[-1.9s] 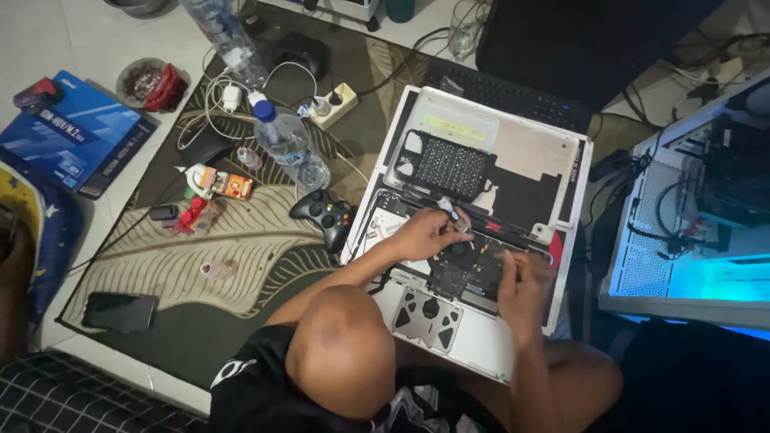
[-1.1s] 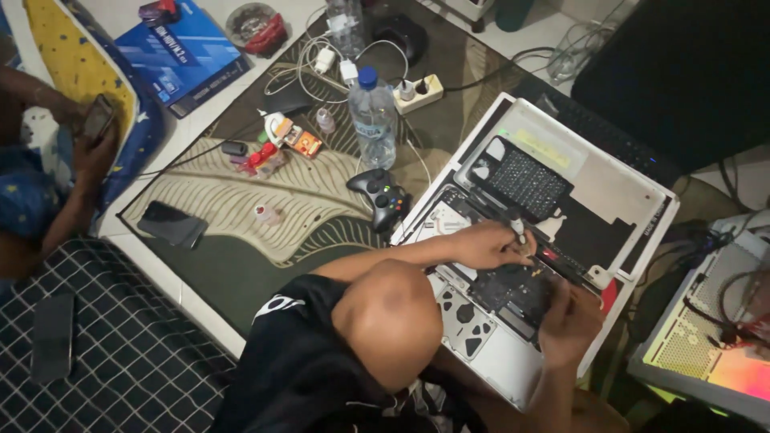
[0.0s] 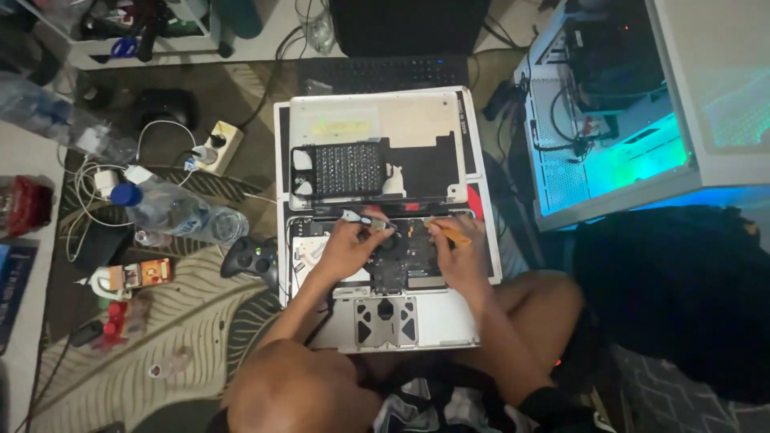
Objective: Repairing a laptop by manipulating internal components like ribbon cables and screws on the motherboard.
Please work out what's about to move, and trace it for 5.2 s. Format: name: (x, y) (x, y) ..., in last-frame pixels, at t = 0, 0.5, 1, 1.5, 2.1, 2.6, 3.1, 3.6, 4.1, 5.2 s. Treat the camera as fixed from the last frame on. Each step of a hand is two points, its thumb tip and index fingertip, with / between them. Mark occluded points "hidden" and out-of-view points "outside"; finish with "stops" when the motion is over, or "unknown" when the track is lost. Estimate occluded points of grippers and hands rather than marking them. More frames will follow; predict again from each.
small orange-handled brush: (450, 233) (449, 233) (444, 233) (449, 234) (463, 227) (477, 241) (497, 287) (505, 277) (495, 271) (487, 254)
right hand: (430, 226)/(430, 228) (431, 226)/(431, 236) (428, 227)/(425, 237) (434, 230)/(434, 239) (446, 219)/(445, 236) (464, 235)/(460, 243) (485, 283)/(475, 290) (491, 273)/(480, 280) (483, 268)/(473, 282) (471, 242)/(464, 244)

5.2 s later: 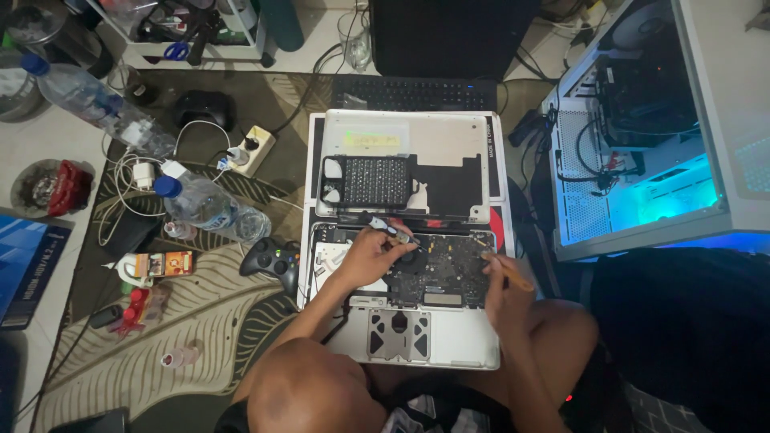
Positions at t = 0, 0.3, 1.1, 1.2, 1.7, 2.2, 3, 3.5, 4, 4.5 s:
small orange-handled brush: (508, 273) (508, 263) (498, 273) (498, 274) (490, 261) (481, 256) (476, 250) (471, 252) stops
left hand: (411, 250)/(411, 242) (408, 250)/(407, 245) (411, 251)/(411, 242) (411, 249)/(410, 244) (412, 251)/(408, 251) (407, 247)/(400, 254) (410, 246)/(409, 240) stops
right hand: (492, 260)/(484, 262) (492, 249)/(484, 247) (477, 259)/(476, 264) (480, 261)/(476, 264) (477, 256)/(467, 263) (465, 249)/(461, 260) (462, 244)/(454, 251) (455, 245)/(453, 255) stops

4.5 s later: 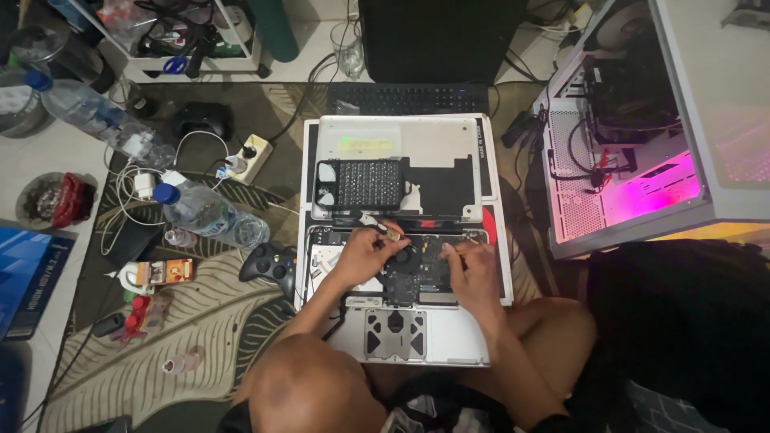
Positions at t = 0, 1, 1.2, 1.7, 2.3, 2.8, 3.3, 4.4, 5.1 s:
left hand: (403, 248)/(403, 240) (406, 245)/(401, 250) (406, 245)/(399, 253) (404, 249)/(404, 242) (403, 250)/(398, 251) (405, 250)/(391, 261) (404, 256)/(389, 265) (401, 251)/(387, 263) (397, 250)/(396, 250)

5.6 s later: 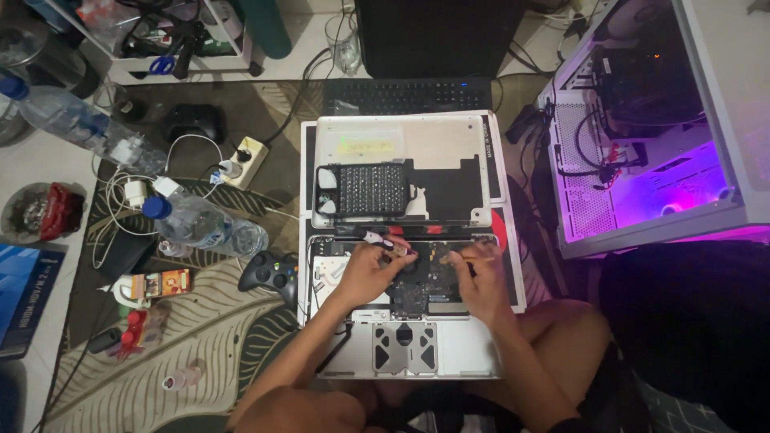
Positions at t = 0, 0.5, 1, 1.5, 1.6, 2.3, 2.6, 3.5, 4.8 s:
left hand: (411, 261)/(409, 255) (408, 262)/(400, 269) (406, 260)/(392, 272) (412, 262)/(410, 256) (411, 261)/(409, 255) (410, 262)/(395, 275) (405, 264)/(394, 274) (411, 262)/(402, 266) (406, 266)/(401, 266)

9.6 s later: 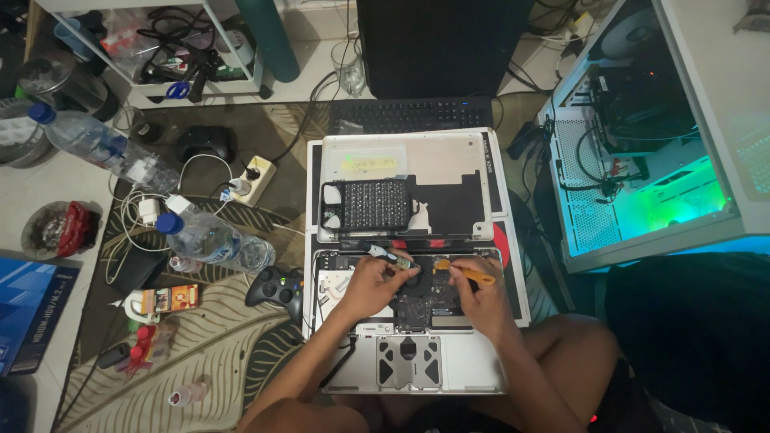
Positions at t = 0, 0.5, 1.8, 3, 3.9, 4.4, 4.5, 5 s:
left hand: (407, 276)/(397, 286) (408, 276)/(400, 283) (409, 274)/(397, 286) (411, 274)/(409, 267) (409, 274)/(398, 286) (412, 275)/(410, 272) (413, 275)/(409, 276) (412, 274)/(400, 287)

